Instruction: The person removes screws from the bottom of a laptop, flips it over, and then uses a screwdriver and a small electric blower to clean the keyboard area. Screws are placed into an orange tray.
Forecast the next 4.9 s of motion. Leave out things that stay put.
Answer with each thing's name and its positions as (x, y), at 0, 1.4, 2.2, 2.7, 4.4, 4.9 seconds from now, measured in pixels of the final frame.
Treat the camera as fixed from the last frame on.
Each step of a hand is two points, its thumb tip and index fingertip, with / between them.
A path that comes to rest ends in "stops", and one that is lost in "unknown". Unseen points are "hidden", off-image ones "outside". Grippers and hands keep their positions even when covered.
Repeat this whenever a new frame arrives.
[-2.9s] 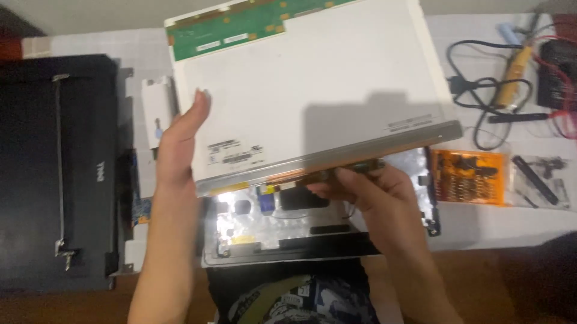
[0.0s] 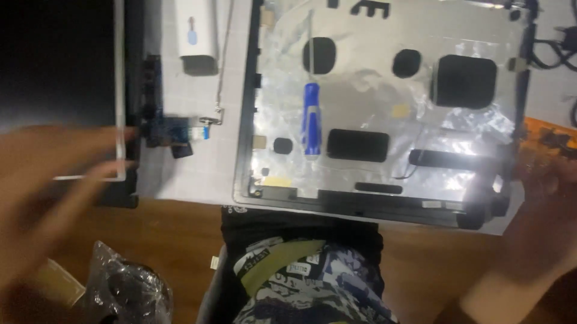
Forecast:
blue-handled screwdriver: (312, 97) (312, 97) (304, 101) (338, 101) (377, 123) (375, 122)
left hand: (112, 177)/(127, 138) (243, 178)/(247, 166) (238, 155)/(247, 144) (141, 229)/(126, 233) unknown
right hand: outside/(559, 161) (486, 161)/(475, 148) (318, 126)/(320, 93) (354, 127)/(344, 106) (401, 148)/(371, 126) (398, 145)/(369, 124)

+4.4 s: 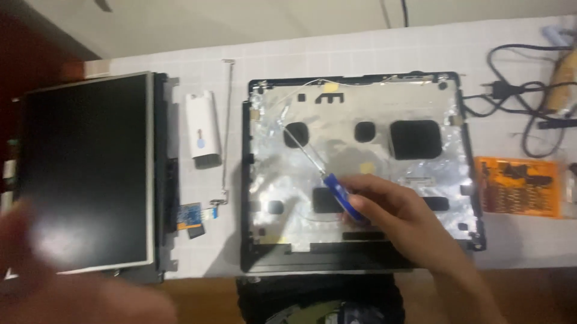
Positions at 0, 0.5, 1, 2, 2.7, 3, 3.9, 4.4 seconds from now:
blue-handled screwdriver: (333, 184) (334, 182) (338, 183) (328, 230) (310, 225) (310, 225) (316, 222) (347, 207)
right hand: (354, 201)/(332, 185) (354, 198)/(332, 183) (361, 197)/(338, 183) (345, 239)/(329, 218) (325, 233)/(310, 215) (324, 226)/(311, 214) (330, 228)/(319, 214) (357, 219)/(352, 198)

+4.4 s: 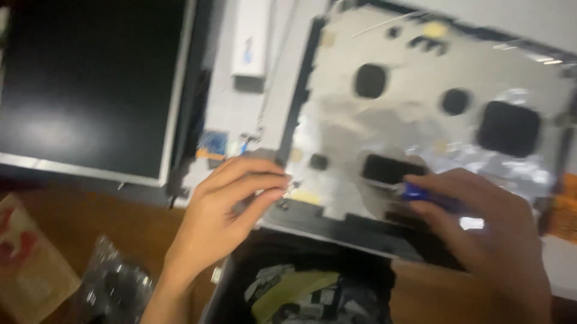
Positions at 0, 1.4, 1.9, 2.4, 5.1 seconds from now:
black laptop lid with foil lining: (428, 131) (431, 140) (425, 144) (446, 146) hidden
blue-handled screwdriver: (413, 192) outside outside outside outside
left hand: (280, 194)/(289, 182) (372, 244)/(401, 188) (360, 241)/(391, 193) (377, 247)/(398, 195) unknown
right hand: (417, 208)/(418, 182) outside outside/(556, 208) outside outside

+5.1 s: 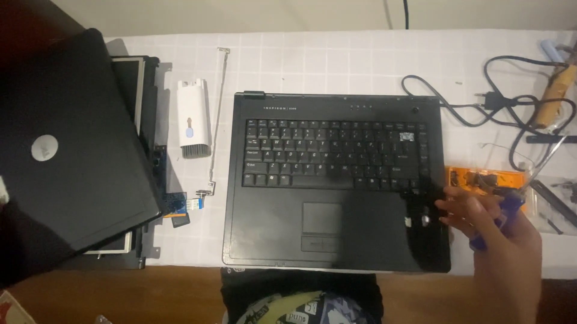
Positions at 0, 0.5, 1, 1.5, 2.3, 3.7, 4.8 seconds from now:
black laptop lid with foil lining: hidden (49, 153) (85, 150) stops
blue-handled screwdriver: (511, 203) (512, 194) (514, 196) (490, 188) (487, 187) (445, 208) (417, 43)
right hand: (469, 195)/(465, 186) (469, 187)/(470, 186) (474, 193)/(475, 188) (453, 189)/(452, 188) (449, 190)/(452, 199) (435, 200)/(448, 171) (433, 7)/(390, 18)

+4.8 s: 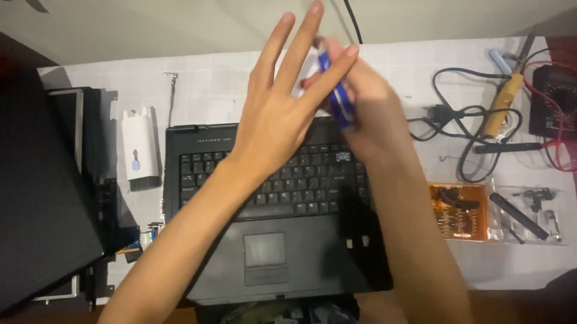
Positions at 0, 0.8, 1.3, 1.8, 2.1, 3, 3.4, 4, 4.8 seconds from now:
blue-handled screwdriver: (330, 76) (324, 59) (330, 71) (357, 79) (358, 89) (362, 85) (361, 75) (361, 71) (377, 75)
left hand: (309, 69)/(350, 49) (337, 90)/(347, 84) (339, 98)/(342, 96) (343, 109)/(341, 106) (340, 113)/(338, 114) (337, 108)/(346, 95) (346, 98)/(353, 83) (353, 123)/(350, 90) unknown
right hand: (332, 46)/(306, 50) (377, 75)/(363, 80) (351, 87)/(353, 76) (329, 74)/(334, 76) (332, 81)/(318, 81) (347, 79)/(367, 48) (356, 73)/(369, 35) (372, 67)/(374, 30) (386, 53)/(396, 32)

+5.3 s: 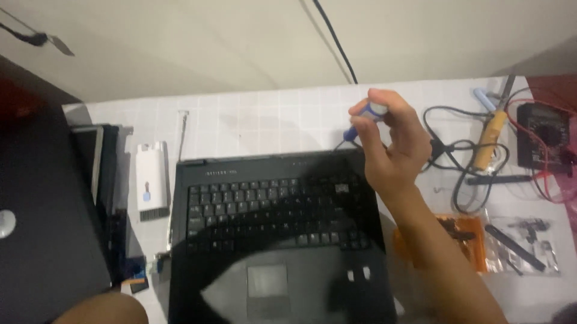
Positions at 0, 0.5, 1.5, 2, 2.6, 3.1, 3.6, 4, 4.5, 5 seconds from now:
blue-handled screwdriver: (353, 131) (349, 136) (344, 137) (355, 135) (345, 130) (346, 122) (343, 121) (340, 120) (350, 123) (351, 126)
right hand: (357, 120)/(370, 95) (352, 123)/(361, 101) (329, 135)/(343, 107) (333, 140)/(349, 115) (332, 136)/(346, 103) (333, 132)/(347, 101) (330, 132)/(337, 108) (331, 132)/(336, 110) (329, 129)/(341, 109) (330, 128)/(337, 101)

